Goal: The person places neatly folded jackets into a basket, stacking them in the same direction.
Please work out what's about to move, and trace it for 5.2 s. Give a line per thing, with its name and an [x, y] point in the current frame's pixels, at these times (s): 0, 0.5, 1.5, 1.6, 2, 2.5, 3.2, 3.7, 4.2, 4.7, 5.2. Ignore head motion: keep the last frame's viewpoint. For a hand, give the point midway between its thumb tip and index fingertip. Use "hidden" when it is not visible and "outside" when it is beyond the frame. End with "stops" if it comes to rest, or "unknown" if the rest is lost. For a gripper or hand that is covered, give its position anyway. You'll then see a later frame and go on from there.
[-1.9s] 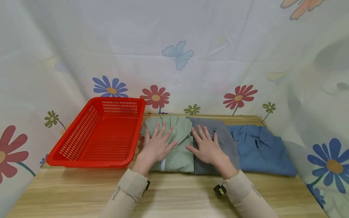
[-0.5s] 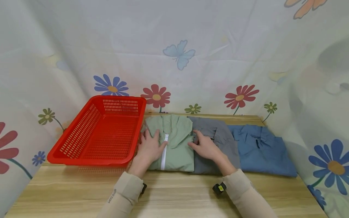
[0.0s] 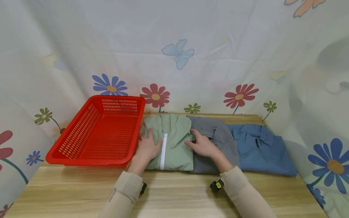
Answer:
folded light green jacket with white zipper: [167, 142] [167, 142] [169, 141] [170, 142] [173, 141] [177, 141] [179, 139] [177, 136] [166, 133] [152, 127] [135, 122]
left hand: [153, 134] [152, 132] [150, 130] [151, 129] [153, 128] [158, 131] [158, 129] [156, 127] [145, 123] [131, 117] [116, 113]
right hand: [184, 134] [184, 133] [181, 135] [182, 134] [185, 133] [188, 132] [192, 131] [191, 127] [182, 124] [169, 118] [154, 115]

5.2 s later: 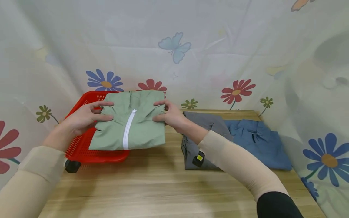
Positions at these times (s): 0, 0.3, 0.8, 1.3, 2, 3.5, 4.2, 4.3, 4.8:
folded light green jacket with white zipper: [131, 119] [123, 118] [110, 120] [102, 123] [97, 127] [101, 132] stops
left hand: [112, 110] [104, 110] [94, 112] [85, 115] [81, 117] [108, 117] [138, 133] [142, 135] [161, 143]
right hand: [150, 111] [143, 111] [131, 113] [123, 117] [120, 118] [150, 132] [166, 146] [168, 148] [183, 144]

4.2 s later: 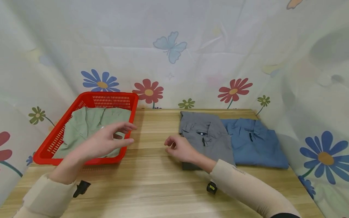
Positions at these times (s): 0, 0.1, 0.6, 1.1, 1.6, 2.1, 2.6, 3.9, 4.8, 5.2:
folded gray jacket: [206, 139] [206, 139] [206, 139] [206, 139] [204, 139] [197, 139] [188, 140] [181, 142] stops
left hand: [133, 133] [138, 135] [157, 143] [169, 142] [170, 136] [169, 133] [165, 131] [159, 129] [161, 129] [162, 128]
right hand: [163, 146] [165, 148] [180, 144] [201, 136] [203, 136] [196, 136] [188, 136] [198, 132] [192, 134] [192, 133]

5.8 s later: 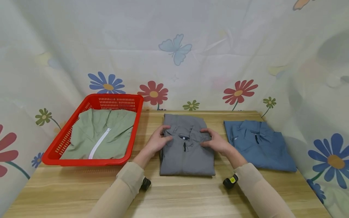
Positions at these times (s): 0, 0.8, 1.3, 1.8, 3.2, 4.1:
folded gray jacket: [186, 144] [188, 146] [186, 147] [181, 146] [157, 137] [134, 129]
left hand: [168, 131] [168, 132] [165, 131] [158, 128] [134, 117] [114, 107]
right hand: [196, 136] [198, 134] [197, 134] [193, 133] [175, 122] [154, 115]

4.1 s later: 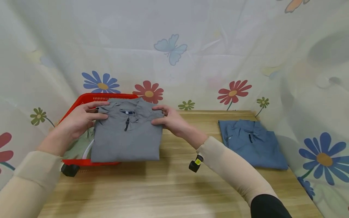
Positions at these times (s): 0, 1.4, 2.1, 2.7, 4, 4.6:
folded gray jacket: [129, 129] [96, 128] [100, 130] stops
left hand: [108, 107] [80, 110] [73, 107] [82, 108] [134, 131] [151, 146]
right hand: [149, 115] [120, 113] [126, 113] [134, 118] [159, 144] [182, 143]

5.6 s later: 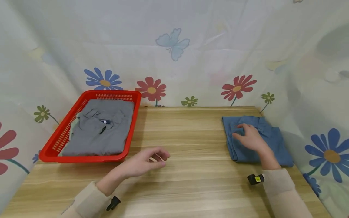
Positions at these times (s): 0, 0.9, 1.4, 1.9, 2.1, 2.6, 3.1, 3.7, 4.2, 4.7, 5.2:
folded blue jacket: [257, 140] [252, 139] [236, 138] [222, 138] [217, 138] [206, 138] [195, 141] [191, 142] stops
left hand: [165, 159] [165, 160] [167, 157] [170, 151] [171, 150] [171, 142] [166, 137] [164, 136] [164, 135] [165, 132] [165, 130]
right hand: [230, 130] [231, 132] [217, 132] [205, 133] [200, 134] [191, 137] [182, 141] [188, 134] [209, 136] [205, 137] [204, 136]

